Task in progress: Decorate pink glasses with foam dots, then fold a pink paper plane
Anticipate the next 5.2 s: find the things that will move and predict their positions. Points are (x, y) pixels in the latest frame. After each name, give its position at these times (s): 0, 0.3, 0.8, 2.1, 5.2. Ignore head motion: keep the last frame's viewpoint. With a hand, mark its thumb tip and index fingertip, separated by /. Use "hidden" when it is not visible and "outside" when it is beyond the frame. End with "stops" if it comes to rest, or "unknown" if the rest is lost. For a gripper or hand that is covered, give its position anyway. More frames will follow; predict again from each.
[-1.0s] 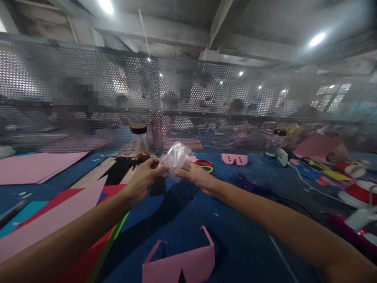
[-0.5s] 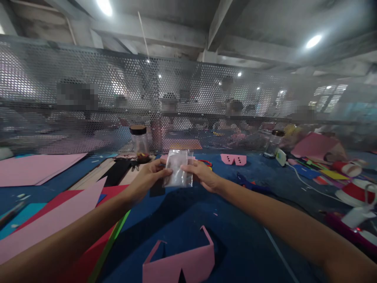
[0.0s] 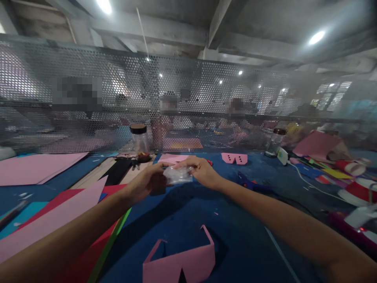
right hand: (189, 171)/(176, 170) (192, 174)/(176, 172) (181, 173)/(180, 171) (179, 178)/(180, 178) (148, 158)/(151, 155)

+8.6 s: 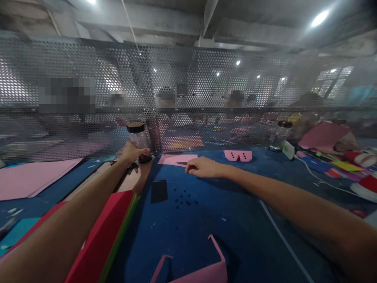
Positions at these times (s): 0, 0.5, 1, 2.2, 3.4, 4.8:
right hand: (192, 172)/(186, 174) (194, 171)/(188, 174) (204, 166)/(199, 167) (209, 164)/(205, 162) (209, 165)/(206, 162) (232, 166)/(224, 162)

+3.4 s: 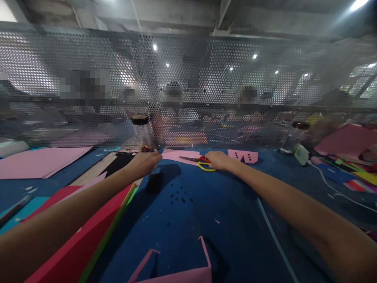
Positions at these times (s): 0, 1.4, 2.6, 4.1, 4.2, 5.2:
pink paper glasses with arms: (176, 276) (176, 276) (176, 276) (170, 282) (168, 279) (155, 223)
blue hot glue gun: hidden (258, 190) (257, 186) (221, 201) (221, 200) (208, 230)
left hand: (156, 164)/(159, 164) (160, 185)/(157, 173) (154, 178)/(156, 173) (165, 277)/(162, 274) (165, 272)/(160, 275) (156, 218)/(150, 227)
right hand: (210, 164)/(208, 161) (233, 167)/(226, 162) (273, 195)/(262, 182) (217, 219)/(215, 212) (217, 218)/(214, 211) (206, 255)/(219, 252)

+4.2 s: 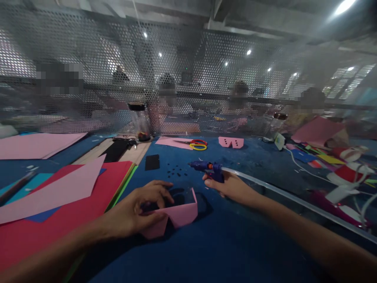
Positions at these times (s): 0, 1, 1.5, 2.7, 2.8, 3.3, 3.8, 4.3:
pink paper glasses with arms: (168, 215) (158, 181) stops
blue hot glue gun: (209, 169) (198, 185) (195, 188) (194, 189) (194, 189) (194, 189) (194, 190) (200, 181)
left hand: (166, 214)/(161, 217) (157, 180)/(152, 188) (158, 182)/(153, 190) (159, 184)/(155, 191) (159, 184)/(155, 191) (159, 184)/(156, 191) (159, 184)/(155, 191) (158, 181)/(155, 190)
right hand: (206, 181)/(204, 179) (196, 198)/(206, 199) (194, 203)/(205, 201) (192, 205)/(205, 201) (192, 206)/(205, 201) (192, 204)/(207, 200) (192, 205)/(207, 200) (193, 201)/(198, 195)

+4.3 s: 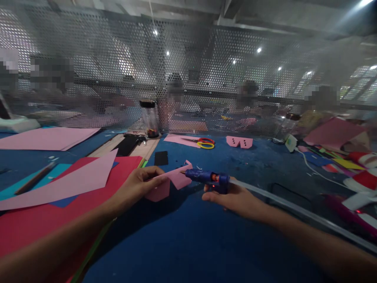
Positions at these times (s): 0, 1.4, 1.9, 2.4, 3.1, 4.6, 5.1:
pink paper glasses with arms: (168, 178) (149, 157) (150, 159) (152, 161) (162, 170) (164, 173) (164, 172)
blue hot glue gun: (209, 178) (205, 163) (204, 164) (209, 161) (201, 177) (197, 182) (198, 181)
small black foam dot: hidden hidden hidden (185, 161) (174, 167) stops
left hand: (169, 176)/(165, 184) (146, 158)/(145, 161) (147, 160)/(145, 163) (149, 161)/(147, 165) (160, 169)/(158, 176) (161, 174)/(161, 180) (162, 173)/(161, 180)
right hand: (203, 197)/(207, 192) (205, 171)/(205, 172) (205, 172)/(206, 173) (206, 170)/(204, 170) (203, 185)/(199, 180) (205, 190)/(196, 184) (206, 188)/(197, 182)

